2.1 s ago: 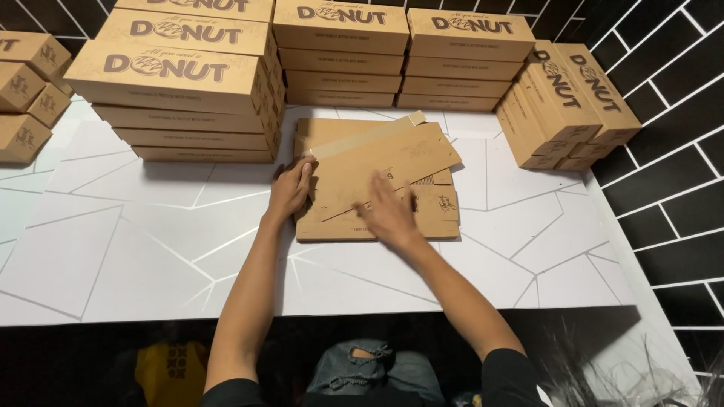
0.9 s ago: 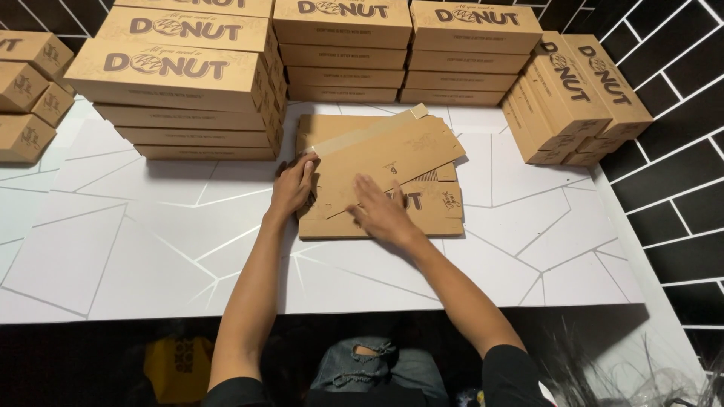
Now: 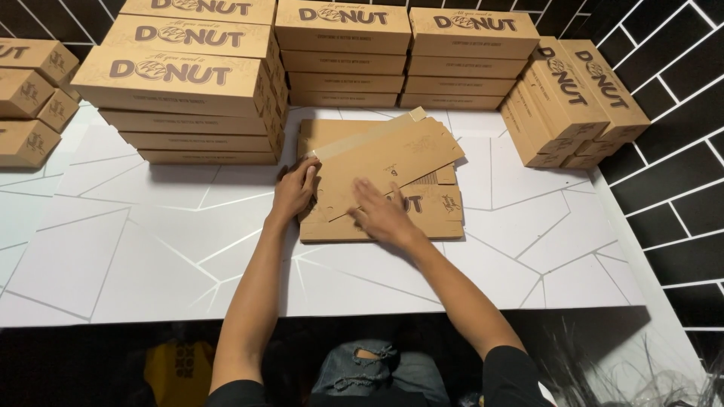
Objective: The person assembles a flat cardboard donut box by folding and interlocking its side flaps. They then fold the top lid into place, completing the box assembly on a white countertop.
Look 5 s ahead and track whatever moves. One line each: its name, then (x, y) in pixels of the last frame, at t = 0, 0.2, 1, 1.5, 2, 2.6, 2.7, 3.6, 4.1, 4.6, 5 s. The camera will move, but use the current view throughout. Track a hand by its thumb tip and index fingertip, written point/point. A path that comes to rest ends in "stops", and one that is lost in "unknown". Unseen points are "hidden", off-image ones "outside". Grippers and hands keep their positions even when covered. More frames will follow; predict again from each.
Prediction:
right hand: (346, 208)/(352, 188) (410, 164)/(423, 155) (384, 178)/(396, 163) (350, 205)/(362, 183) (415, 163)/(430, 155) (336, 225)/(339, 199) (354, 199)/(362, 180) (349, 205)/(356, 186) (385, 181)/(401, 167) (373, 189)/(383, 172) (395, 175)/(411, 165)

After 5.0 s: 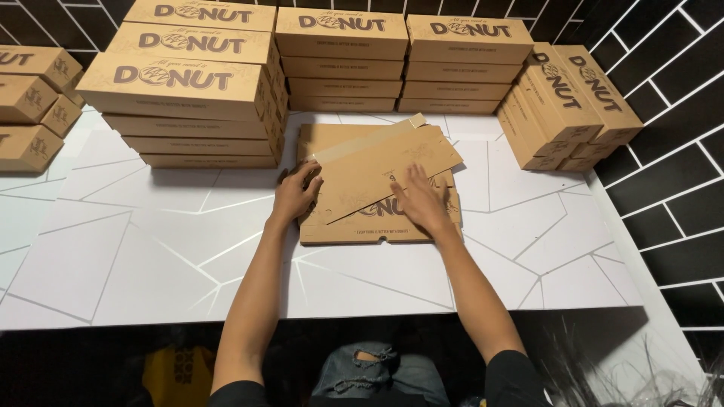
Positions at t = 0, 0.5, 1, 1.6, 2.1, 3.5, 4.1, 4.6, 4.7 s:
right hand: (390, 179)/(406, 168) (351, 204)/(358, 187) (394, 179)/(409, 166) (398, 171)/(409, 161) (341, 218)/(350, 193) (421, 166)/(436, 158) (333, 227)/(336, 203) (403, 176)/(420, 164) (369, 197)/(380, 178)

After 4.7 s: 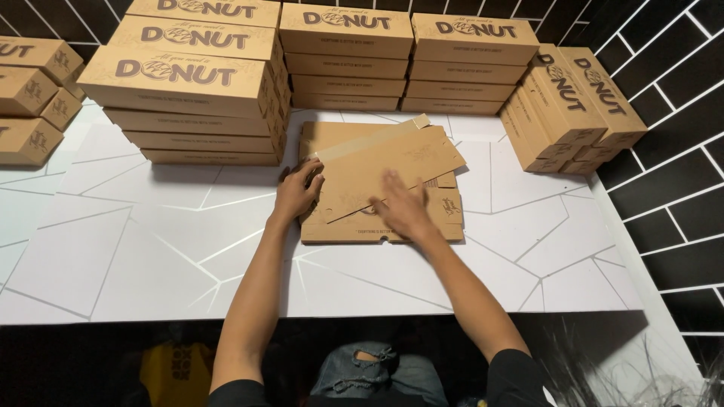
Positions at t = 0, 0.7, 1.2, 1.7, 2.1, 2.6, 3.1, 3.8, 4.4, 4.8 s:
right hand: (370, 195)/(381, 177) (425, 167)/(442, 160) (354, 206)/(358, 186) (374, 185)/(385, 170) (378, 195)/(374, 181) (338, 224)/(343, 197) (422, 166)/(435, 157) (387, 187)/(394, 171) (340, 238)/(336, 208) (426, 162)/(436, 156)

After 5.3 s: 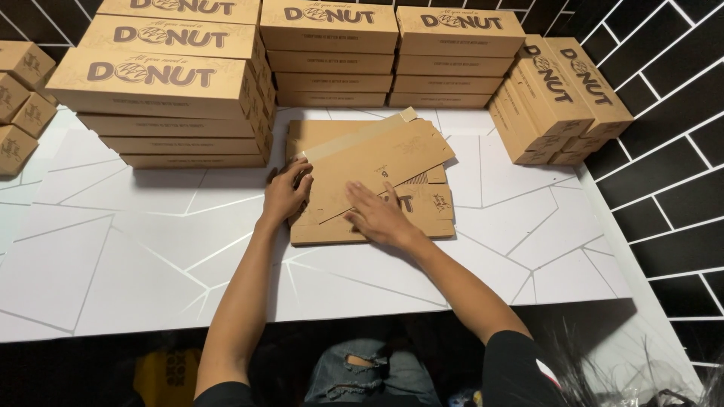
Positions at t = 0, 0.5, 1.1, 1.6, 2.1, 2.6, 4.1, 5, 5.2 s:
right hand: (343, 214)/(343, 190) (383, 177)/(397, 161) (397, 167)/(412, 156) (328, 227)/(333, 197) (410, 158)/(423, 149) (326, 241)/(324, 210) (379, 183)/(391, 165) (384, 180)/(398, 163) (329, 228)/(333, 201)

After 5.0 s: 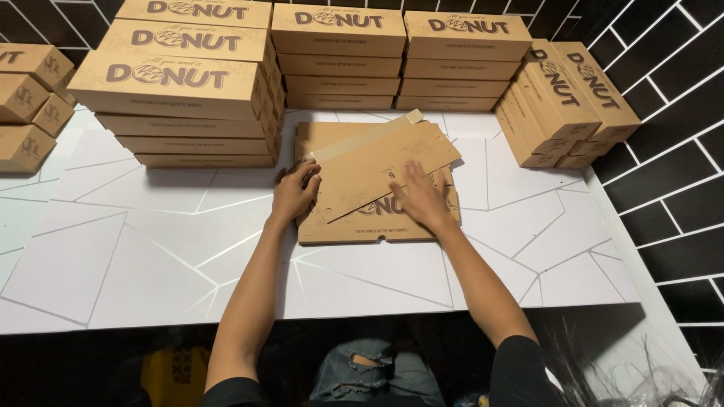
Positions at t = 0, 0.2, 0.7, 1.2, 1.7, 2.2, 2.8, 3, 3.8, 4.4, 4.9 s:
right hand: (391, 181)/(405, 166) (336, 228)/(341, 201) (417, 166)/(430, 157) (333, 238)/(332, 209) (419, 165)/(433, 157) (334, 232)/(332, 205) (391, 180)/(404, 165) (333, 234)/(333, 204) (372, 192)/(382, 175) (415, 167)/(430, 158) (334, 243)/(331, 211)

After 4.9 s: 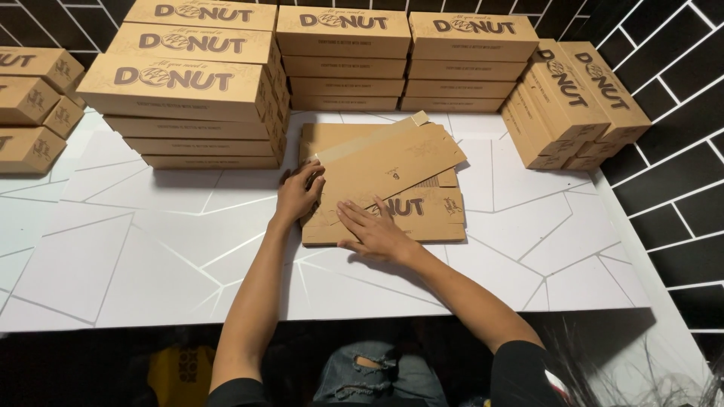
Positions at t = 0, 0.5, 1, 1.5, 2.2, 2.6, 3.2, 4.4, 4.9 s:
right hand: (337, 243)/(334, 212) (434, 165)/(447, 159) (340, 230)/(335, 208) (420, 172)/(438, 163) (422, 169)/(434, 160) (365, 205)/(376, 185) (424, 168)/(440, 160) (359, 211)/(368, 190) (433, 164)/(441, 156)

